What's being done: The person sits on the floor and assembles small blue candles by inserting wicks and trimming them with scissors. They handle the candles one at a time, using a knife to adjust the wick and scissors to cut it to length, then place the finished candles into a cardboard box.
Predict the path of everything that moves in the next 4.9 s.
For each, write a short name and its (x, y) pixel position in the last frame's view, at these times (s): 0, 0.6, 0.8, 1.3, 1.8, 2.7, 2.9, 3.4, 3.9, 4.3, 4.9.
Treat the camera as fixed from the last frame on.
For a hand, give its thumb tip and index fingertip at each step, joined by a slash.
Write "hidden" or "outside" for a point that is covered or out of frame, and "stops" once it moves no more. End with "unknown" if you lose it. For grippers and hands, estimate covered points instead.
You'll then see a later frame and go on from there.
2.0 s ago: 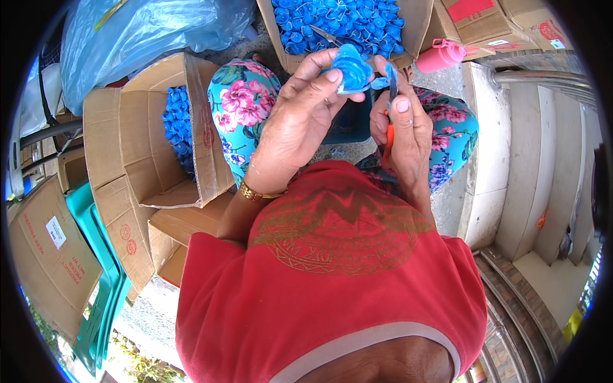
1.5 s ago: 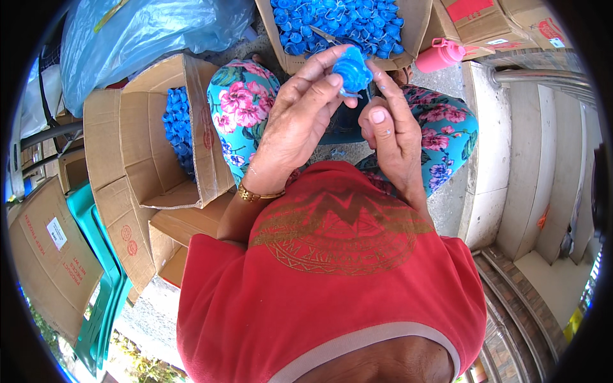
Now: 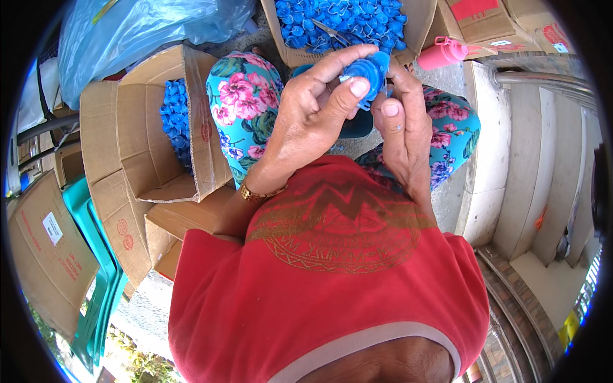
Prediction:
small blue candle: (365, 77) (366, 111) (357, 97) (363, 80) (363, 81) (363, 95) (365, 84) (363, 83) (365, 90) (368, 97) (360, 75)
orange-handled knife: (387, 99) (385, 103) (394, 120) (377, 106) (377, 107) (389, 113) (384, 110) (381, 110) (386, 107) (392, 109) (379, 108)
left hand: (372, 81)/(374, 54) (377, 120)/(386, 82) (362, 105)/(372, 72) (362, 92)/(371, 56) (366, 100)/(373, 63) (363, 121)/(381, 66) (361, 104)/(376, 55) (358, 102)/(375, 62) (362, 108)/(379, 71) (359, 115)/(385, 74) (362, 98)/(378, 49)
right hand: (385, 99)/(384, 68) (389, 103)/(395, 60) (400, 109)/(390, 64) (372, 113)/(387, 70) (373, 114)/(389, 76) (384, 116)/(386, 79) (377, 118)/(388, 77) (375, 118)/(388, 78) (383, 117)/(393, 83) (387, 116)/(390, 90) (375, 119)/(389, 77)

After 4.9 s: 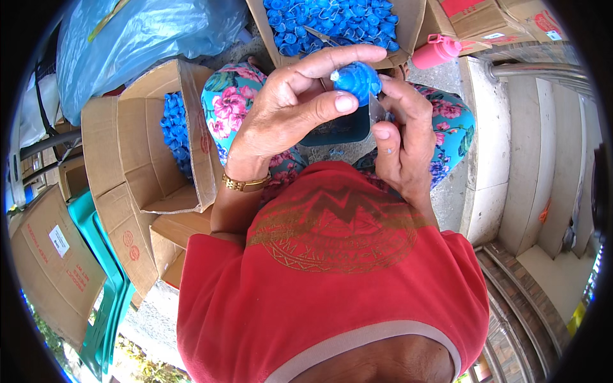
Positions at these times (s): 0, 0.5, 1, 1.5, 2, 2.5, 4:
small blue candle: (357, 82) (361, 100) (360, 77) (369, 86) (364, 88) (360, 95) (341, 102)
orange-handled knife: (377, 112) (386, 113) (403, 128) (392, 129) (394, 127) (407, 117) (404, 127)
left hand: (361, 104)/(373, 56) (365, 124)/(379, 79) (341, 77)/(366, 54) (370, 101)/(367, 64) (368, 118)/(373, 68) (369, 119)/(367, 78) (348, 92)/(344, 67)
right hand: (373, 123)/(385, 82) (382, 122)/(383, 97) (423, 105)/(384, 78) (401, 105)/(381, 69) (398, 101)/(378, 84) (404, 94)/(390, 88) (369, 112)/(357, 76)

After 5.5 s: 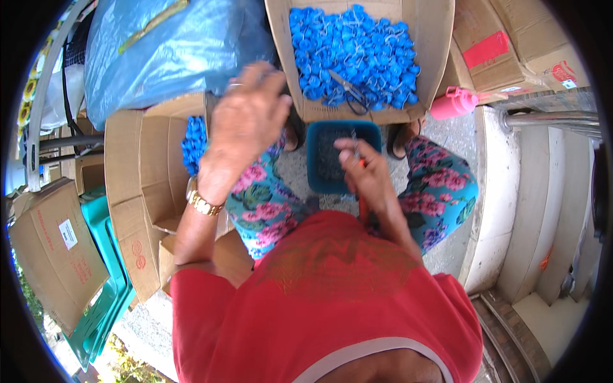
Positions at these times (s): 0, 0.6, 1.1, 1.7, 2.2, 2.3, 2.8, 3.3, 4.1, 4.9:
orange-handled knife: (359, 161) (369, 164) (367, 160) (370, 162) (372, 160) (373, 157) (371, 157) (372, 157) (371, 157) (379, 163)
dark-handled scissors: (349, 89) (349, 89) (349, 89) (349, 89) (380, 34) (372, 12) stops
pile of blue candles with long wicks: (352, 59) (355, 63) (355, 58) (355, 56) (361, 59) (361, 59) (357, 64) (353, 58) (353, 65) (396, 47)
left hand: (282, 99)/(280, 81) (346, 24)/(332, 12) (343, 71)/(335, 58) (340, 101)/(348, 94) (372, 27)/(366, 17) (362, 7)/outside (356, 23)/(344, 13) (360, 57)/(356, 47) (334, 32)/(325, 24) (367, 10)/(394, 8)
right hand: (341, 155)/(338, 146) (359, 160)/(363, 150) (357, 159)/(361, 143) (362, 163)/(367, 145) (365, 161)/(370, 142) (366, 160)/(371, 141) (366, 160)/(371, 144) (363, 161)/(367, 145) (364, 160)/(368, 144) (369, 161)/(372, 146)

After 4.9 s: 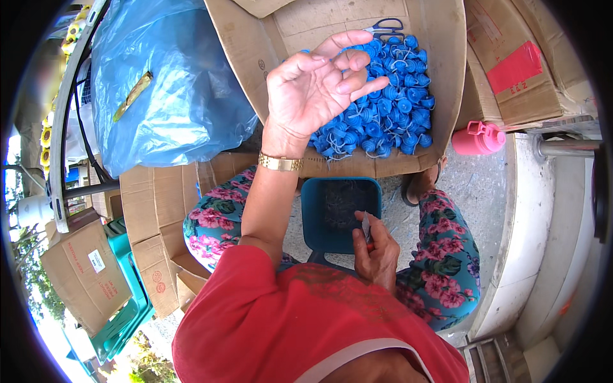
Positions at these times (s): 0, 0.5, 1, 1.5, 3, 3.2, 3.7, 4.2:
orange-handled knife: (368, 235) (367, 229) (371, 225) (365, 223) (350, 223) (316, 279) outside (252, 316)
pile of blue candles with long wicks: (374, 103) (374, 103) (366, 94) (364, 96) (357, 109) stops
left hand: (319, 59)/(369, 37) (332, 39)/(332, 17) (321, 51)/(307, 43) (318, 64)/(313, 53) (328, 70)/(339, 62) (305, 115)/(318, 99) (342, 202)/(341, 186) (339, 182)/(342, 172)
right hand: (356, 232)/(362, 214) (356, 229)/(362, 210) (361, 227)/(367, 208) (357, 226)/(363, 207) (339, 224)/(344, 211) (294, 281)/(298, 262) outside (260, 330)/(270, 319)

